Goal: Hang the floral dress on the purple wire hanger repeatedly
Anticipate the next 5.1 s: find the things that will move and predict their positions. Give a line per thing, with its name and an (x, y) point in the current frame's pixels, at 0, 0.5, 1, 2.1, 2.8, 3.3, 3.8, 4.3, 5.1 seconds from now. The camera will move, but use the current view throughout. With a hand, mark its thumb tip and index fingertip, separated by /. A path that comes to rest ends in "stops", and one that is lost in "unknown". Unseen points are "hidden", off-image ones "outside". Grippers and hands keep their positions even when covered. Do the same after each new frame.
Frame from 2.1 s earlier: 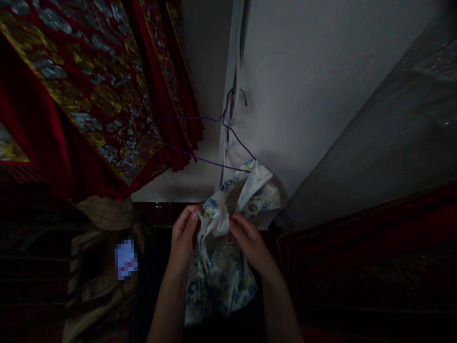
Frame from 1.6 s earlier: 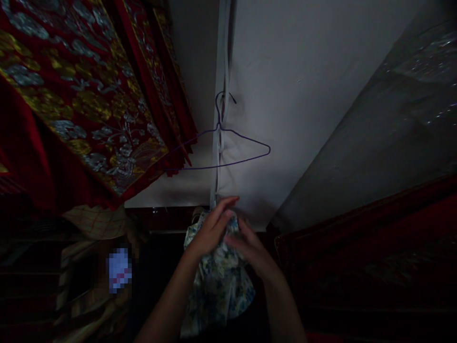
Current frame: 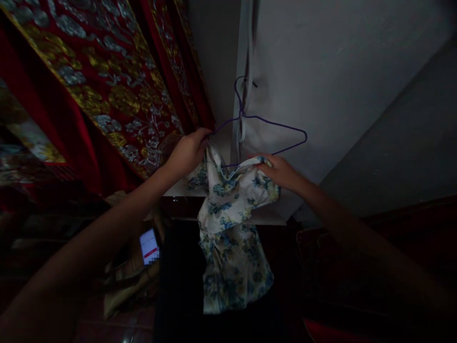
white and blue floral dress: (228, 224) (235, 205) (241, 207) (228, 217) (232, 220) (229, 222) (233, 224) (233, 224) (245, 212)
purple wire hanger: (244, 133) (241, 127) (239, 122) (268, 137) (251, 135) stops
left hand: (205, 144)/(211, 133) (193, 127)/(196, 122) (197, 135)/(188, 121) unknown

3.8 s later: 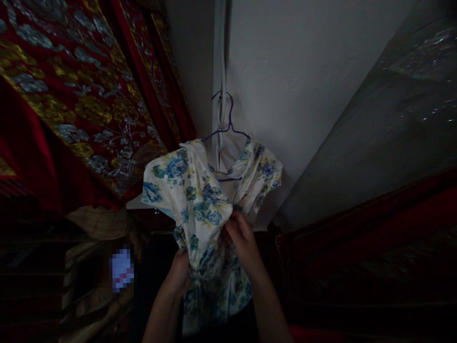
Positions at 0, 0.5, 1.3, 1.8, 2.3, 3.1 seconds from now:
white and blue floral dress: (212, 233) (211, 233) (223, 220) (220, 230) (218, 234) (217, 272)
left hand: (208, 248)/(208, 234) (183, 231)/(167, 219) (233, 231)/(235, 229) (214, 148)/(215, 152) (166, 203)/(165, 204) (215, 215)/(218, 189)
right hand: (224, 218)/(225, 219) (220, 229)/(224, 246) (246, 156)/(241, 165) (232, 176)/(230, 188) (227, 226)/(228, 240) (228, 212)/(212, 219)

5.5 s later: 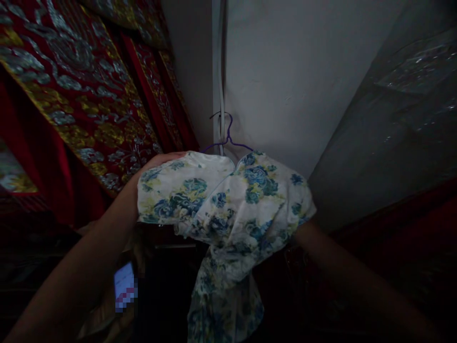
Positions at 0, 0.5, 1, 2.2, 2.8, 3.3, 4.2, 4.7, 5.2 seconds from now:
white and blue floral dress: (228, 233) (228, 231) hidden (213, 233) (221, 234) (222, 239) (223, 239) (224, 239) (224, 231)
purple wire hanger: (228, 150) (231, 150) hidden (202, 141) (223, 159) stops

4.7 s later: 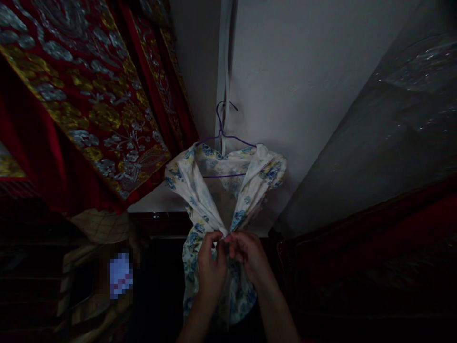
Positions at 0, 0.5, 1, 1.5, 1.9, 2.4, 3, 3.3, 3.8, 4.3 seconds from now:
white and blue floral dress: (223, 232) (224, 224) (225, 217) (222, 230) (213, 235) (218, 258) (220, 274) (222, 260) (213, 248) (214, 238)
left hand: (220, 241)/(224, 238) (225, 238)/(227, 238) (228, 223)/(231, 216) (220, 156)/(220, 158) (156, 190)/(157, 189) (174, 215)/(177, 215) (224, 219)/(231, 203) (213, 221)/(209, 231) (177, 220)/(178, 217) (174, 158)/(177, 151)
right hand: (232, 232)/(226, 242) (237, 165)/(233, 170) (247, 153)/(239, 160) (231, 165)/(230, 176) (220, 213)/(217, 226) (220, 258)/(222, 274) (223, 233)/(217, 229) (239, 200)/(237, 202) (232, 174)/(230, 178) (238, 178)/(240, 184)

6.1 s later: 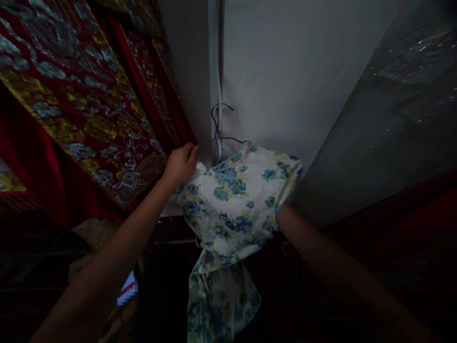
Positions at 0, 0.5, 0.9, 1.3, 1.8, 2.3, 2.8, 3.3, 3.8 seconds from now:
white and blue floral dress: (228, 233) (222, 232) (215, 263) (189, 267) (208, 243) (211, 228) (215, 238) (211, 241) (210, 240)
purple wire hanger: (218, 150) (214, 145) (173, 174) (165, 194) (214, 183) (244, 154) (220, 155) (224, 155) (223, 157)
left hand: (198, 147)/(198, 155) (187, 154)/(184, 162) (193, 155)/(192, 166) (214, 151)/(227, 177) unknown

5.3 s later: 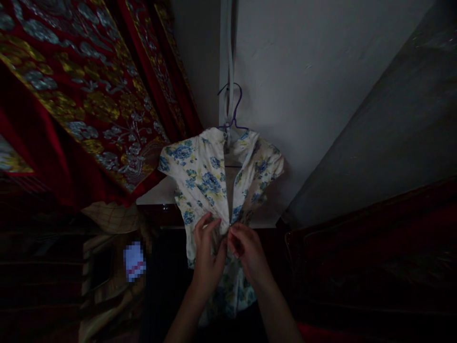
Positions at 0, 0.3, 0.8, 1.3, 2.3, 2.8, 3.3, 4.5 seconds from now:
white and blue floral dress: (223, 219) (229, 225) (238, 215) (226, 218) (223, 269) (233, 276) (229, 269) (225, 239)
purple wire hanger: (232, 141) (232, 141) (232, 141) (232, 141) (232, 141) (232, 141) (232, 141) (256, 144)
left hand: (219, 238)/(217, 223) (224, 237)/(229, 240) (244, 230)/(245, 215) (208, 136)/(211, 138) (222, 228)/(227, 234) (230, 231)/(245, 217) (211, 246)/(203, 247) (201, 154)/(209, 135)
right hand: (230, 226)/(231, 239) (237, 210)/(235, 222) (247, 159)/(242, 172) (240, 175)/(240, 188) (236, 219)/(229, 222) (242, 223)/(228, 222) (246, 241)/(251, 254) (256, 190)/(248, 186)

